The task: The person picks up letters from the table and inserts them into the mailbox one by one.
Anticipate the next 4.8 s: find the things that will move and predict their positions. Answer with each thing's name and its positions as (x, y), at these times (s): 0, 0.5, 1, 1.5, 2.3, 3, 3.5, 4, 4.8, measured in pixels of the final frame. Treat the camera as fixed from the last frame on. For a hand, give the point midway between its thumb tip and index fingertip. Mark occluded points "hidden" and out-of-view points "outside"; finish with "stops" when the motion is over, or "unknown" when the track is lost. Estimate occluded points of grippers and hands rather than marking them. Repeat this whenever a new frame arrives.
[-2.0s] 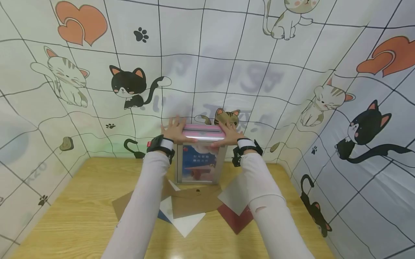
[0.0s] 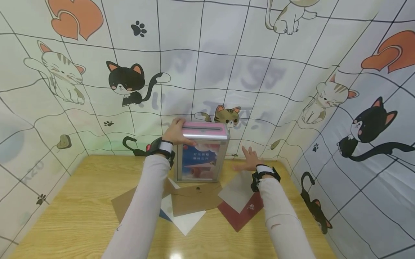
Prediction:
right hand: (241, 158) (242, 166) (242, 170) (241, 175) (241, 180) (242, 184) (241, 188) (241, 192) (241, 193)

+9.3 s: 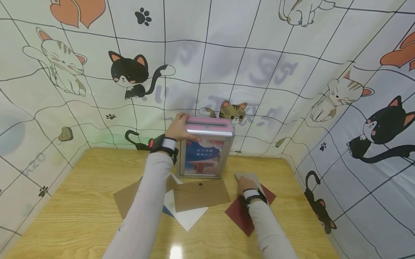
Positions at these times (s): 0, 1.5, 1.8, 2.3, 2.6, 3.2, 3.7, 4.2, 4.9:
gray-brown envelope: (248, 187) (245, 183) (245, 182) (246, 183) (247, 182) (250, 181) (252, 174) (252, 169) (252, 169)
right hand: (244, 186) (249, 185) (247, 180) (252, 185) (252, 183) (254, 178) (256, 173) (256, 169) (259, 162)

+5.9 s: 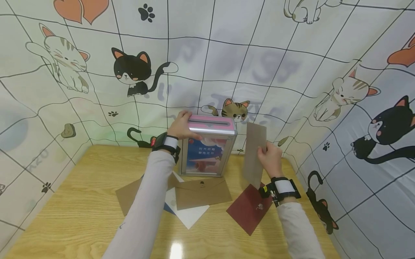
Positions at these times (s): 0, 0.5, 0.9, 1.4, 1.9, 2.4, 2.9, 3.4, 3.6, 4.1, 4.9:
gray-brown envelope: (255, 155) (255, 149) (256, 143) (259, 132) (264, 117) (266, 104) (264, 94) (258, 87) (256, 86) (247, 83) (236, 85)
right hand: (263, 148) (265, 143) (267, 138) (270, 126) (275, 113) (279, 101) (274, 92) (268, 84) (265, 83) (256, 80) (244, 83)

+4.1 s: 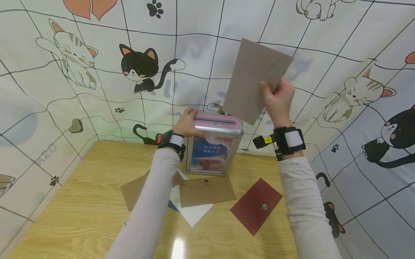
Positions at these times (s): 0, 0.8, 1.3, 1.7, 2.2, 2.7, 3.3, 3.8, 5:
gray-brown envelope: (256, 81) (244, 84) (240, 86) (238, 88) (236, 90) (232, 91) (227, 91) (226, 93) (218, 109)
right hand: (266, 79) (253, 81) (250, 83) (248, 86) (245, 87) (240, 87) (236, 85) (233, 86) (227, 108)

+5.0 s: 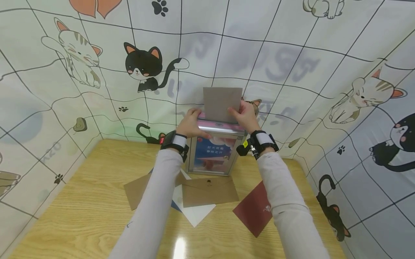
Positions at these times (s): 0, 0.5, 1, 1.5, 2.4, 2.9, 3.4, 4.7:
right hand: (231, 107) (230, 113) (229, 116) (240, 115) (241, 125) (245, 129) (249, 136) (254, 153)

